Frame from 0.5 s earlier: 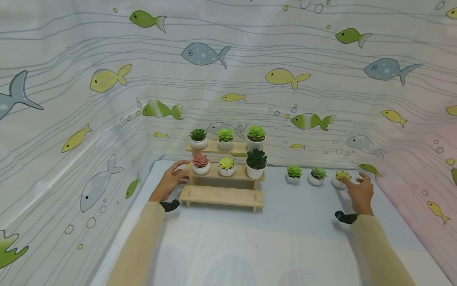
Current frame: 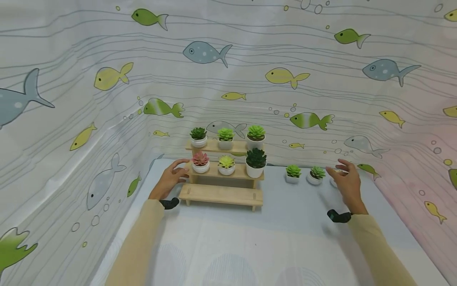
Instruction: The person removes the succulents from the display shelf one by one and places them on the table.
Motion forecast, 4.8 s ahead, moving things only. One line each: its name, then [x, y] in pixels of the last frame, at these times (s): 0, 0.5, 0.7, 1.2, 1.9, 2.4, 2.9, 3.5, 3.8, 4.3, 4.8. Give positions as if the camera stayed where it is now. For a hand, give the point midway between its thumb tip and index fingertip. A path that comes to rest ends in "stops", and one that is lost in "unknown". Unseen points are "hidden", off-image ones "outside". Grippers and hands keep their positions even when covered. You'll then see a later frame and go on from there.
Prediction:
dark green succulent in tall white pot: [256, 163] [256, 163] [256, 163] [256, 163] [256, 163] [255, 163] [259, 164] [275, 165] [282, 169] [294, 179] [299, 186]
right hand: [332, 163] [304, 158] [292, 160] [265, 165] [256, 161] [254, 161] [257, 163] [274, 167] [282, 170] [294, 179] [299, 185]

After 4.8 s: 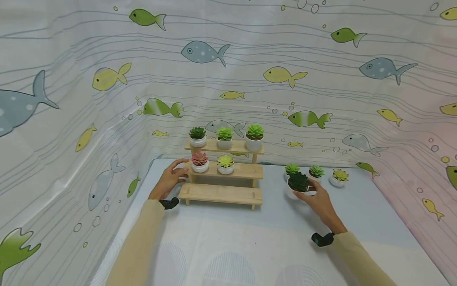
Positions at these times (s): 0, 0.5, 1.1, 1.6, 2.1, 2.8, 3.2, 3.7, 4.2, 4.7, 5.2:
right hand: [298, 184] [298, 188] [298, 189] [302, 175] [286, 168] [253, 165] [237, 164] [225, 163] [222, 163] [223, 164] [227, 163]

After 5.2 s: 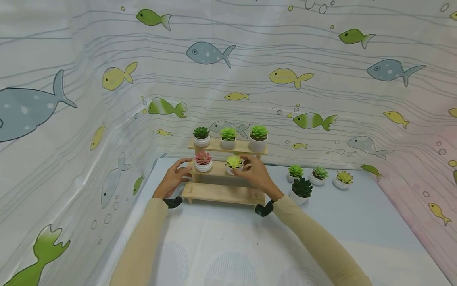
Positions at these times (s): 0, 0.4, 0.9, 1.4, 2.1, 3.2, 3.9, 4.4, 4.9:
pale lime succulent in round white pot: [234, 164] [243, 165] [258, 164] [276, 166] [299, 169] [328, 180] [330, 192] [329, 196] [329, 198]
right hand: [230, 164] [240, 163] [255, 163] [272, 164] [296, 167] [328, 180] [329, 191] [328, 197] [328, 198]

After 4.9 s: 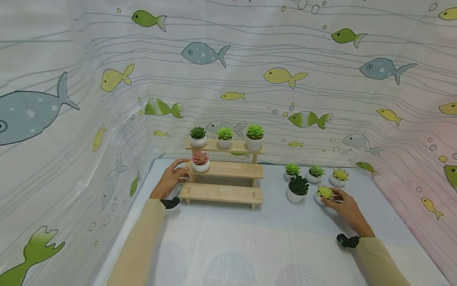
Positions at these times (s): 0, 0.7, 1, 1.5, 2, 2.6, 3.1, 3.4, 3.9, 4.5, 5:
right hand: [323, 195] [317, 175] [304, 167] [280, 159] [249, 160] [223, 163] [205, 161] [202, 161] [198, 161] [197, 162] [203, 161]

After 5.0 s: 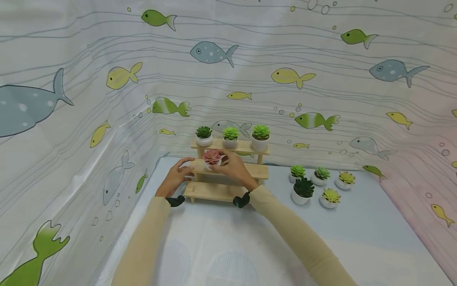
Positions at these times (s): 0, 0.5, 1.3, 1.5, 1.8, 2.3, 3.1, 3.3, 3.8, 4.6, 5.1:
pink succulent in white pot: [213, 160] [225, 160] [246, 160] [255, 161] [264, 164] [279, 164] [307, 168] [316, 170] [336, 178] [355, 191] [357, 196]
right hand: [208, 160] [221, 160] [243, 159] [250, 160] [260, 163] [274, 163] [305, 167] [315, 170] [334, 177] [354, 190] [358, 197]

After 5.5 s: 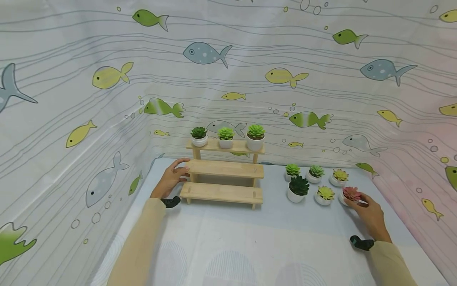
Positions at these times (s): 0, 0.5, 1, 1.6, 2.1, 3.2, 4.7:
right hand: [352, 196] [353, 196] [355, 179] [331, 162] [306, 149] [263, 138] [251, 133]

